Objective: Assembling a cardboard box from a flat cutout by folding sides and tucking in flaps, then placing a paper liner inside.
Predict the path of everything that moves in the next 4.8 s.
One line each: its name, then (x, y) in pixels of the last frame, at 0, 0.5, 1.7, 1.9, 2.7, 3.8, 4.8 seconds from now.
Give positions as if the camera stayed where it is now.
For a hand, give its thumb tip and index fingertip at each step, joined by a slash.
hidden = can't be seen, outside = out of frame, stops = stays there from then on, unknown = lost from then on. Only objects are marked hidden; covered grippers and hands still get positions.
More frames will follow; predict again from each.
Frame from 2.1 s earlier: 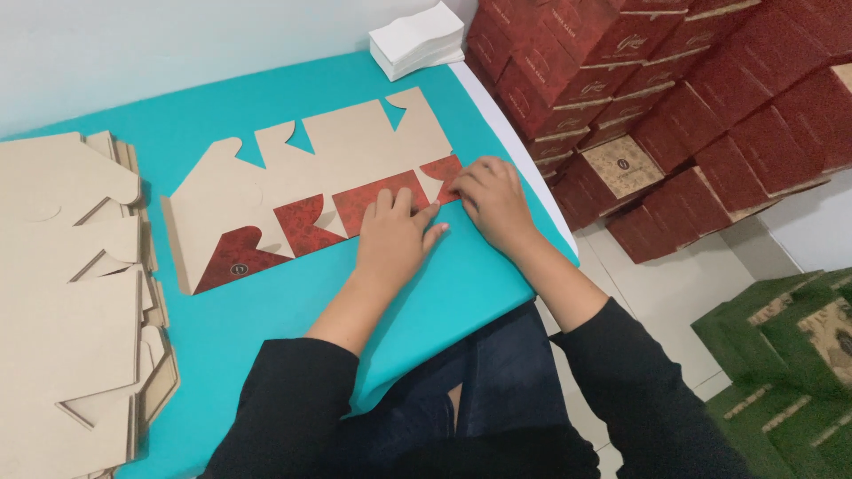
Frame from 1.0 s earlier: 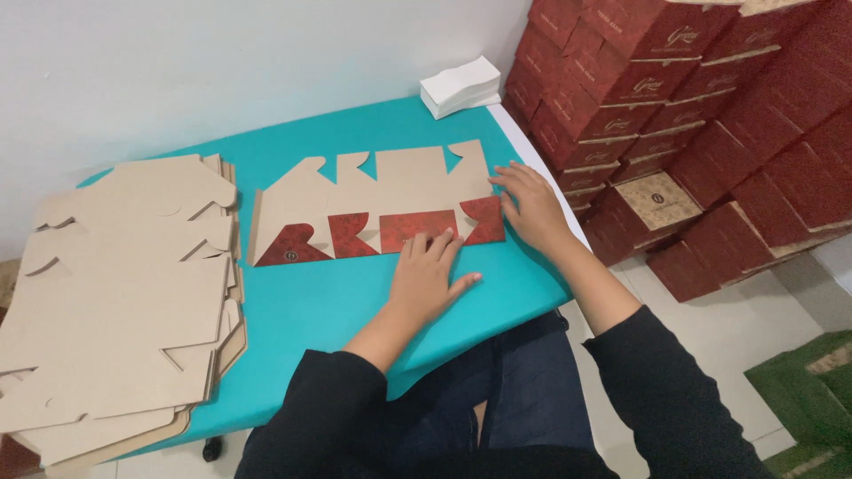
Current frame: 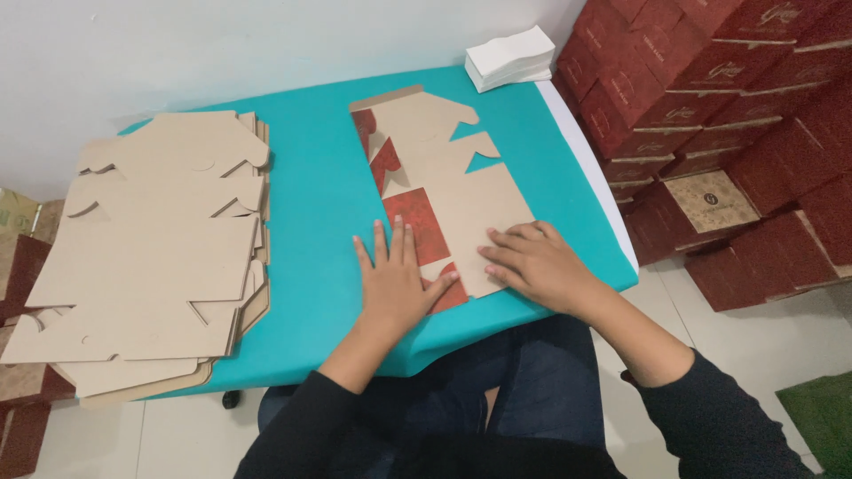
red and tan cardboard box: (446, 200) (441, 212) (464, 185) (463, 185) (466, 184) (466, 180) (468, 170)
left hand: (456, 275)/(409, 228) (372, 263)/(357, 221) (348, 248)/(350, 236) (350, 236)/(343, 236) (351, 235)/(334, 223) (375, 220)/(367, 221) (407, 238)/(402, 222)
right hand: (488, 270)/(482, 255) (450, 267)/(444, 224) (395, 240)/(390, 226) (392, 227)/(393, 225) (382, 233)/(367, 230) (444, 265)/(424, 214) (453, 194)/(469, 174)

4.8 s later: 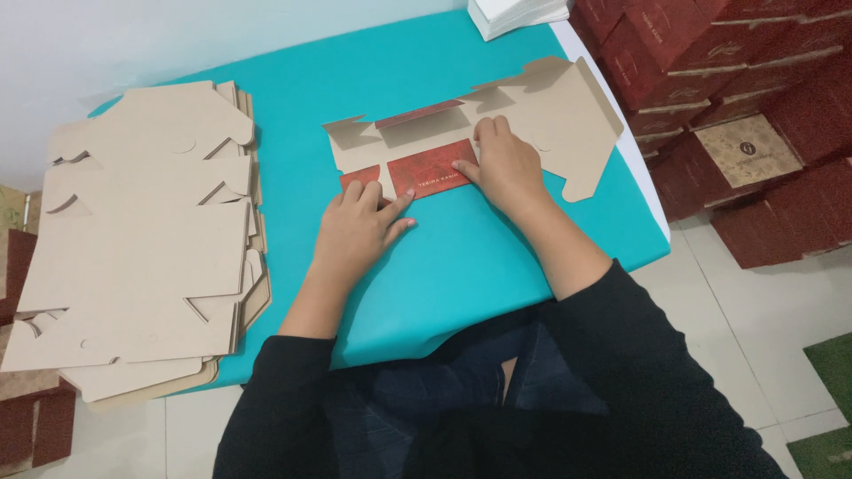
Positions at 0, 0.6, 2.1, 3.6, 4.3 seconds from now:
left hand: (412, 219)/(406, 201) (412, 220)/(407, 200) (464, 177)/(465, 179) (493, 193)/(489, 177) (517, 162)/(512, 164)
right hand: (461, 166)/(478, 142) (433, 194)/(439, 194) (542, 176)/(528, 165) (569, 155)/(554, 146) (606, 167)/(601, 121)

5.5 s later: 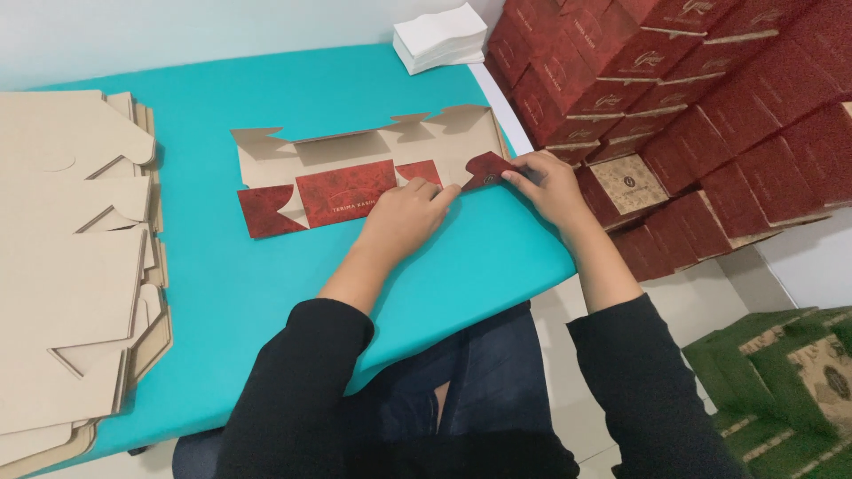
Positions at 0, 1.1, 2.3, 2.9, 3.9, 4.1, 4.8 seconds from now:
red and tan cardboard box: (379, 164) (374, 168) (375, 165) (359, 172) (391, 170) stops
left hand: (444, 209)/(450, 192) (460, 222)/(453, 196) (463, 224)/(453, 193) (275, 186)/(232, 135) (322, 213)/(303, 201) (325, 210)/(306, 198) (331, 204)/(329, 197)
right hand: (507, 175)/(509, 167) (468, 198)/(465, 193) (520, 202)/(512, 179) (444, 198)/(438, 165) (357, 199)/(348, 192) (355, 202)/(344, 192) (348, 197)/(342, 197)

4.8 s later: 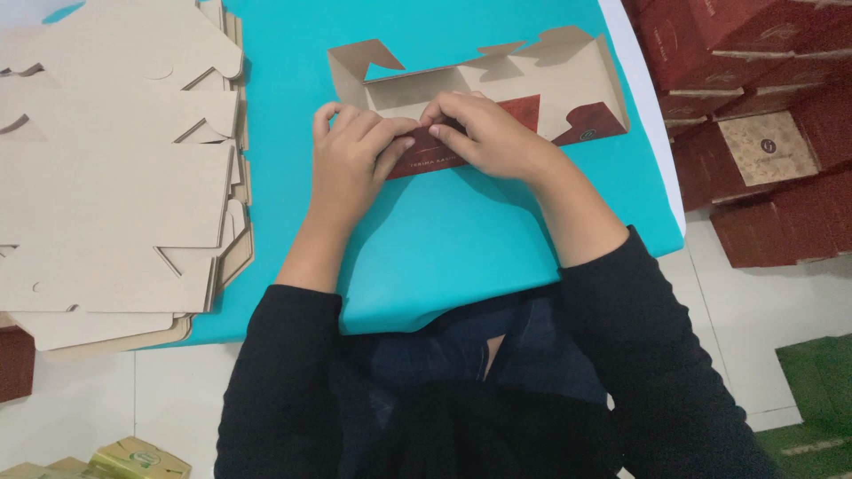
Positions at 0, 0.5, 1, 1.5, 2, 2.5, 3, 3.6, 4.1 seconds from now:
red and tan cardboard box: (479, 101) (481, 99) (471, 100) (467, 92) (452, 95) (441, 93) stops
left hand: (412, 136)/(412, 127) (418, 132)/(420, 121) (412, 129)/(414, 125) (413, 132)/(415, 126) (413, 135)/(416, 127) (430, 137)/(420, 125) (433, 133)/(425, 130) (435, 139)/(425, 134) (435, 144)/(430, 138)
right hand: (431, 130)/(424, 130) (442, 117)/(432, 116) (544, 115)/(542, 114) (485, 93)/(478, 105) (469, 93)/(466, 129) (423, 110)/(451, 138) (463, 90)/(472, 118) (452, 110)/(469, 128) (455, 125)/(453, 129)

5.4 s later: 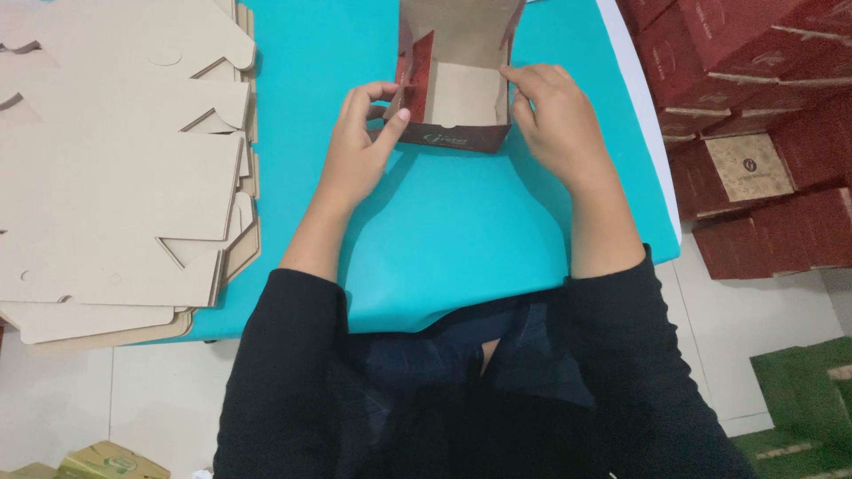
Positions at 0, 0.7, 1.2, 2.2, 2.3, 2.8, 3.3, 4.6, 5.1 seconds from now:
red and tan cardboard box: (459, 77) (461, 63) (460, 55) (455, 58) (455, 58) (444, 60) (439, 58) stops
left hand: (402, 112)/(399, 91) (443, 151)/(456, 118) (430, 104)/(441, 85) (446, 95)/(445, 87) (445, 98)/(448, 82) (411, 108)/(433, 75) (404, 99)/(428, 78) (423, 81)/(415, 78) (424, 74)/(426, 72)
right hand: (521, 95)/(503, 69) (464, 121)/(469, 121) (490, 110)/(479, 112) (480, 99)/(470, 70) (488, 95)/(470, 67) (478, 99)/(466, 75) (473, 96)/(454, 77) (459, 96)/(440, 82) (456, 98)/(450, 95)

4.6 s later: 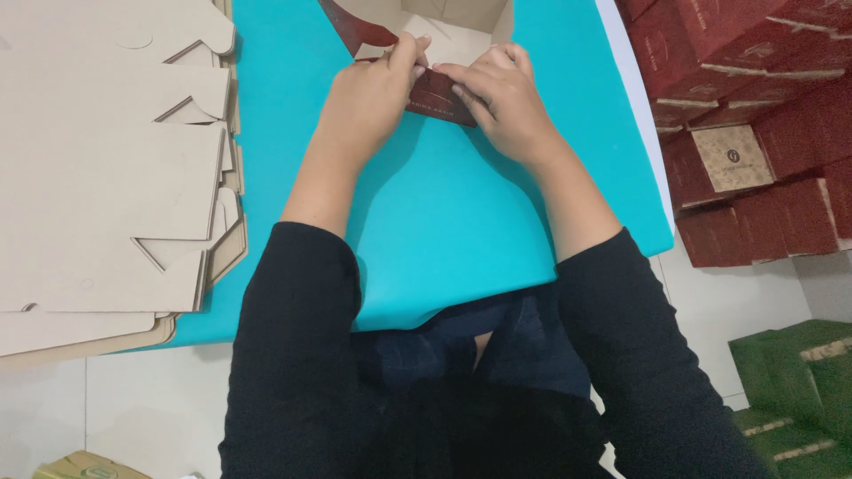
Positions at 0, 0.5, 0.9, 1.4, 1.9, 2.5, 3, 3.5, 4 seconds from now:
red and tan cardboard box: (433, 45) (431, 43) (435, 42) (440, 45) (444, 46) (442, 46) (443, 50) (445, 54) (457, 48)
left hand: (418, 69)/(409, 65) (420, 61)/(422, 60) (428, 67)/(433, 64) (430, 68)/(431, 64) (435, 79)/(409, 107) (393, 91)/(432, 52) (395, 85)/(433, 55) (419, 87)/(433, 79) (428, 88)/(440, 76)
right hand: (456, 85)/(436, 70) (454, 88)/(448, 84) (460, 82)/(452, 83) (452, 91)/(447, 90) (452, 89)/(445, 87) (452, 87)/(452, 84) (450, 93)/(452, 90) (452, 91)/(454, 88) (452, 87)/(462, 92)

